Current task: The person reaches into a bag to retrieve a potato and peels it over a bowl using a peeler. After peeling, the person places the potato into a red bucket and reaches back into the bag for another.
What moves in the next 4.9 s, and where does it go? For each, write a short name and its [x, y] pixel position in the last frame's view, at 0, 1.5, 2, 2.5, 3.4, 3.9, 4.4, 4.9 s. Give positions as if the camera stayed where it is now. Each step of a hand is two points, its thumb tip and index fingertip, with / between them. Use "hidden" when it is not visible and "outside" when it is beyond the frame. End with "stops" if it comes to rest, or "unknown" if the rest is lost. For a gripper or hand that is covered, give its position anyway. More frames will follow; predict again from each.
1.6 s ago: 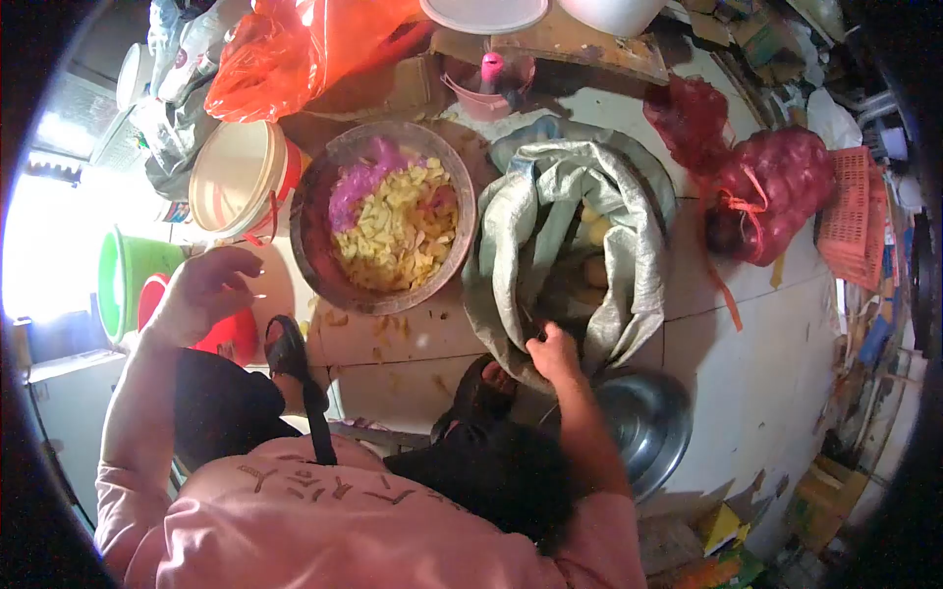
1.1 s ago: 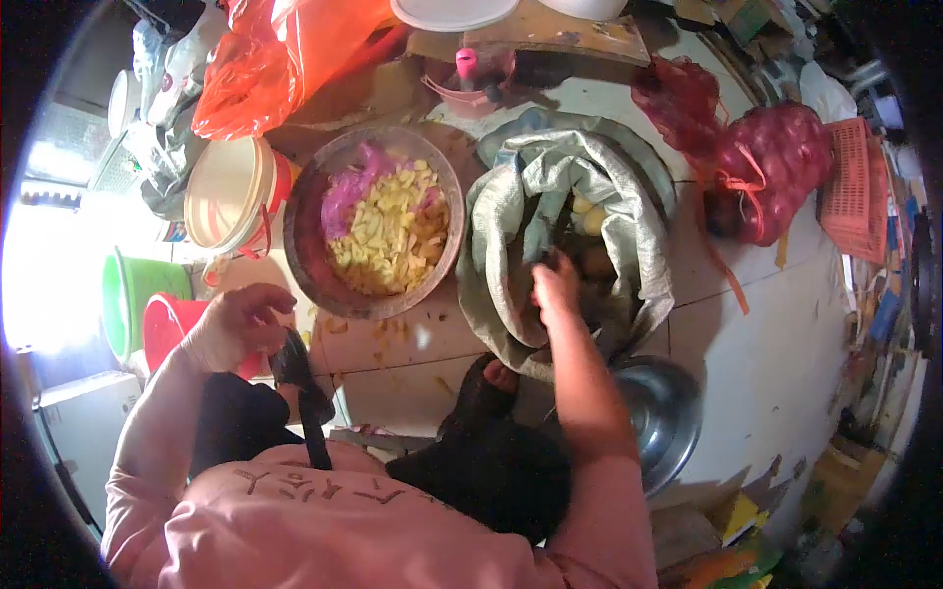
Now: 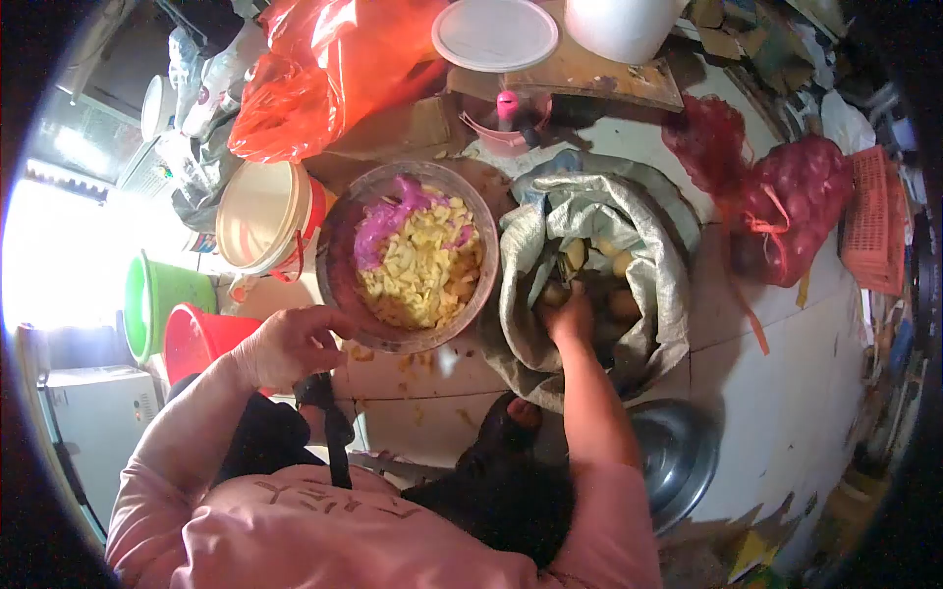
yellow potato: [554, 296] [188, 323] [199, 343] [214, 366] [226, 299] [207, 338] [221, 316] [231, 304]
metal vegetable peeler: [564, 269] [212, 307] [295, 248] [347, 254] [256, 280] [310, 266] [233, 306] [228, 298]
left hand: [338, 359]/[350, 335] [156, 288]/[195, 286] [205, 400]/[215, 308] [217, 430]/[231, 333] [228, 342]/[241, 279] [211, 391]/[215, 295] [222, 358]/[236, 290] [235, 345]/[239, 269]
right hand: [539, 298]/[564, 282] [223, 357]/[233, 330] [302, 282]/[325, 272] [361, 276]/[379, 266] [255, 312]/[277, 287] [317, 288]/[333, 279] [238, 334]/[250, 309] [238, 330]/[250, 312]

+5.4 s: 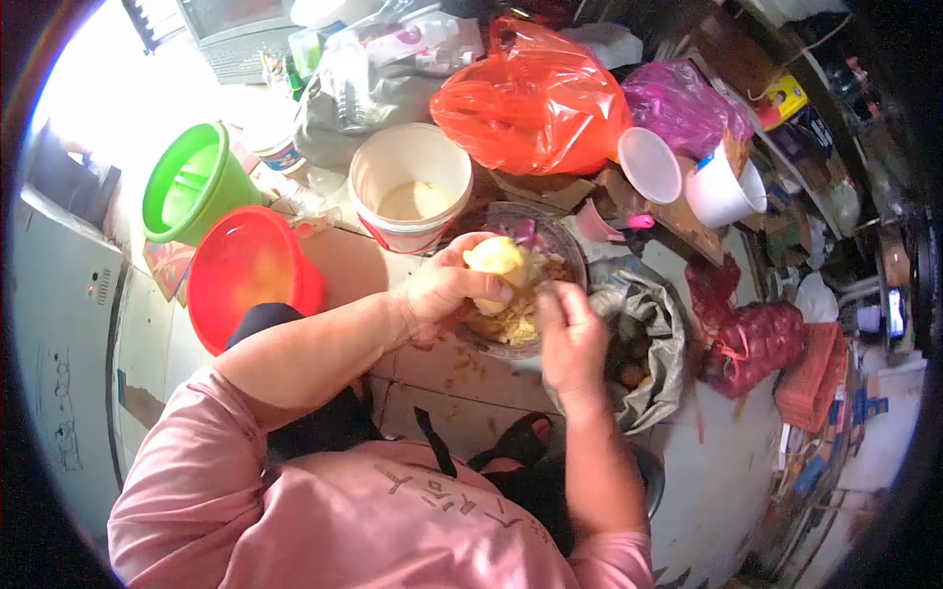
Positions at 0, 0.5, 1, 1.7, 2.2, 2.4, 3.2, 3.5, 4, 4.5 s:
yellow potato: [495, 269] [494, 271] [509, 293] [506, 309] [499, 274] [504, 296] [496, 276] [490, 258] [492, 279] [495, 265]
metal vegetable peeler: [535, 271] [548, 264] [560, 257] [566, 274] [516, 279] [545, 275] [518, 271] [506, 269] [531, 267] [517, 262]
left hand: [505, 292]/[507, 244] [493, 285]/[509, 245] [514, 285]/[522, 267] [506, 319]/[524, 284] [497, 281]/[510, 264] [513, 323]/[518, 273] [510, 314]/[511, 252] [511, 293]/[509, 237] [498, 316]/[509, 262] [507, 300]/[507, 243]
right hand: [544, 294]/[544, 288] [557, 287]/[553, 291] [568, 285]/[565, 290] [572, 292]/[567, 299] [531, 310]/[536, 310] [553, 299]/[553, 303] [561, 292]/[558, 298] [523, 301]/[524, 297] [539, 290]/[540, 288] [532, 293]/[536, 297]

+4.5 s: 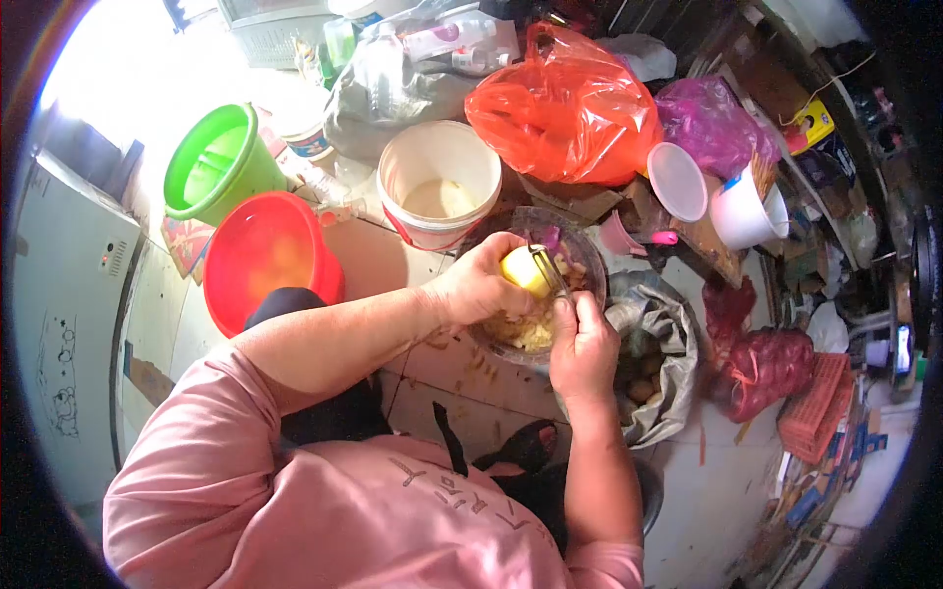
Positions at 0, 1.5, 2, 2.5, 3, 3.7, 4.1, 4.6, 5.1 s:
yellow potato: [525, 271] [522, 301] [529, 314] [516, 296] [508, 283] [512, 294] [520, 279] [516, 287] [510, 281]
metal vegetable peeler: [547, 269] [574, 275] [564, 288] [545, 284] [531, 287] [537, 288] [569, 275] [525, 299] [523, 291]
left hand: [534, 307]/[537, 249] [517, 345]/[534, 284] [519, 349]/[540, 292] [511, 337]/[519, 283] [514, 317]/[515, 272] [509, 336]/[518, 284] [524, 323]/[535, 262] [523, 332]/[527, 271] [521, 320]/[524, 263]
right hand: [560, 301]/[562, 306] [580, 302]/[580, 314] [573, 310]/[575, 323] [552, 312]/[557, 319] [538, 320]/[544, 326] [544, 316]/[550, 322] [576, 303]/[575, 314] [539, 326]/[550, 332] [538, 319]/[546, 327]

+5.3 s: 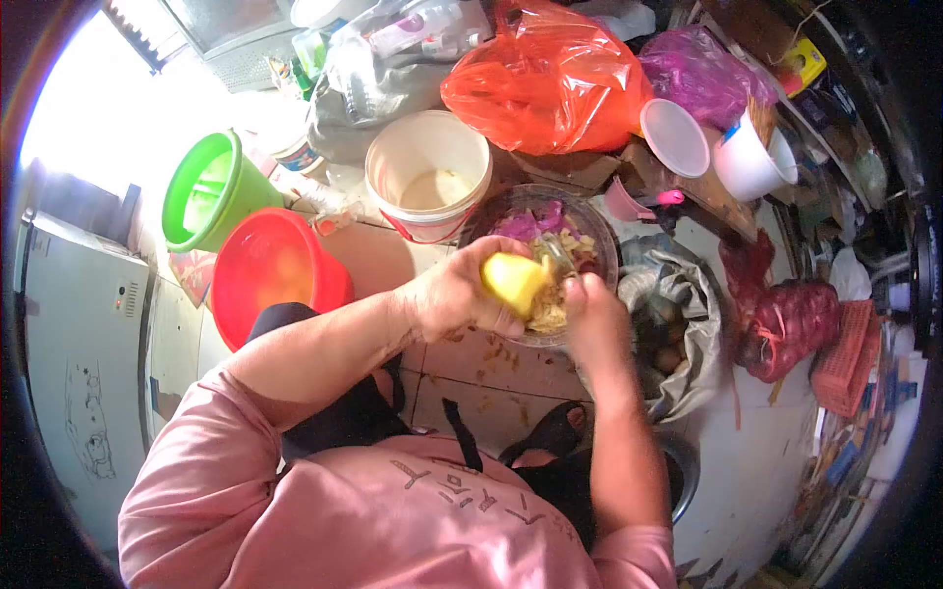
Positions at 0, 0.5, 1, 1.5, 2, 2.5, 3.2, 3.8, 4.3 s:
yellow potato: [514, 283] [506, 267] [507, 257] [507, 261] [503, 263] [503, 274] [504, 261] [507, 268] [522, 275]
metal vegetable peeler: [557, 258] [537, 262] [525, 268] [521, 269] [532, 256] [573, 237] [589, 237] [578, 238] [583, 229]
left hand: [521, 321]/[523, 260] [521, 306]/[522, 246] [522, 293]/[523, 238] [518, 297]/[518, 246] [509, 286]/[525, 233] [487, 292]/[532, 237] [501, 278]/[522, 235] [505, 280]/[526, 231] [505, 262]/[529, 249]
right hand: [572, 280]/[578, 289] [551, 289]/[560, 299] [541, 295]/[553, 300] [539, 295]/[550, 306] [551, 287]/[556, 296] [580, 267]/[576, 278] [596, 263]/[595, 277] [583, 266]/[583, 283] [578, 263]/[565, 262]

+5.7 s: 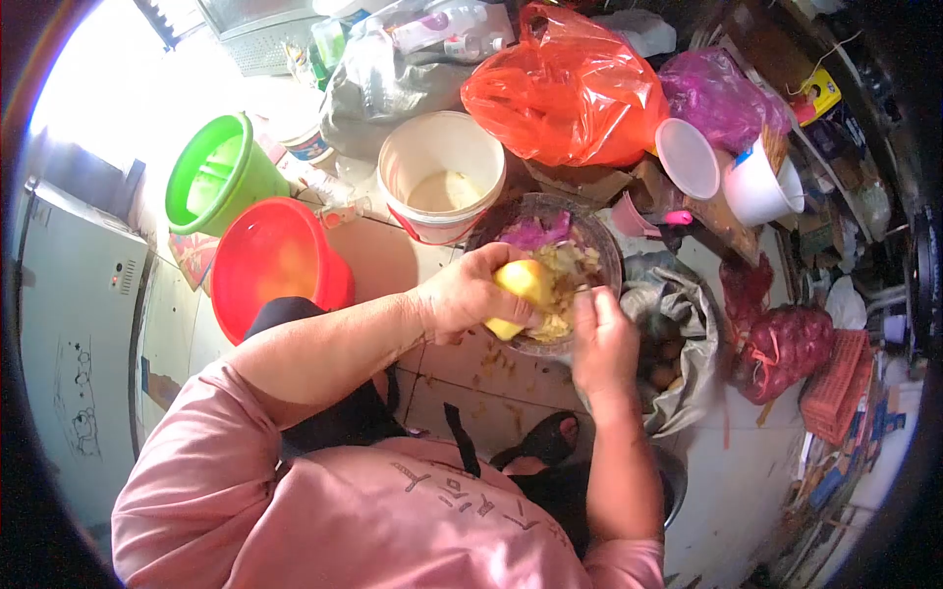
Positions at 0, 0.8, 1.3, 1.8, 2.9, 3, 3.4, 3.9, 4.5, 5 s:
yellow potato: [519, 296] [525, 296] [523, 276] [519, 281] [520, 277] [516, 279] [516, 289] [516, 291] [520, 299] [520, 280]
metal vegetable peeler: [570, 274] [578, 287] [541, 282] [569, 276] [554, 275] [531, 283] [569, 268] [583, 262] [567, 282] [539, 280]
left hand: [537, 328]/[539, 272] [526, 325]/[527, 277] [539, 313]/[537, 265] [536, 296]/[535, 259] [536, 317]/[535, 260] [529, 320]/[527, 264] [527, 309]/[534, 268] [530, 302]/[538, 263] [525, 320]/[541, 279] [535, 299]/[542, 261]
right hand: [581, 293]/[582, 306] [585, 307]/[595, 320] [557, 309]/[569, 317] [576, 300]/[580, 312] [564, 300]/[571, 310] [548, 310]/[558, 319] [575, 294]/[577, 304] [588, 289]/[585, 299] [576, 299]/[578, 313] [554, 310]/[561, 315]

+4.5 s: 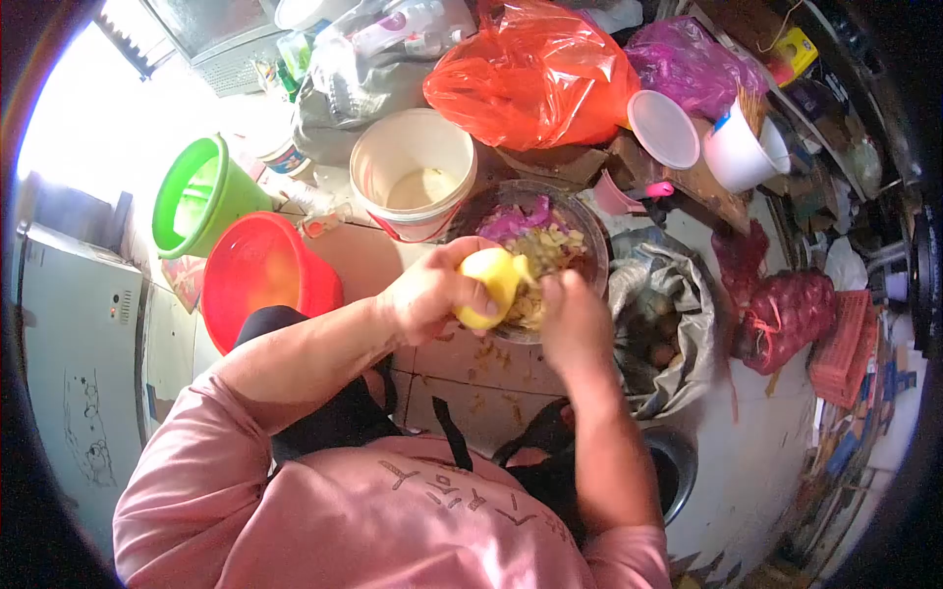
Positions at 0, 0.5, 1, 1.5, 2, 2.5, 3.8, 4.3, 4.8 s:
yellow potato: [486, 286] [484, 266] [483, 267] [487, 279] [487, 266] [481, 264] [484, 269] [487, 264] [488, 259]
metal vegetable peeler: [539, 265] [505, 265] [526, 256] [521, 261] [503, 273] [509, 265] [508, 269] [546, 260] [549, 250]
left hand: [491, 307]/[508, 264] [498, 285]/[507, 245] [494, 272]/[503, 237] [495, 308]/[507, 265] [495, 307]/[501, 257] [494, 285]/[500, 234] [501, 293]/[503, 242] [490, 295]/[495, 239] [480, 290]/[501, 230]
right hand: [549, 282]/[555, 296] [522, 294]/[533, 299] [536, 285]/[543, 291] [536, 288]/[544, 298] [520, 294]/[529, 303] [521, 293]/[532, 296] [523, 296]/[536, 299] [545, 282]/[548, 291] [554, 276]/[555, 291]

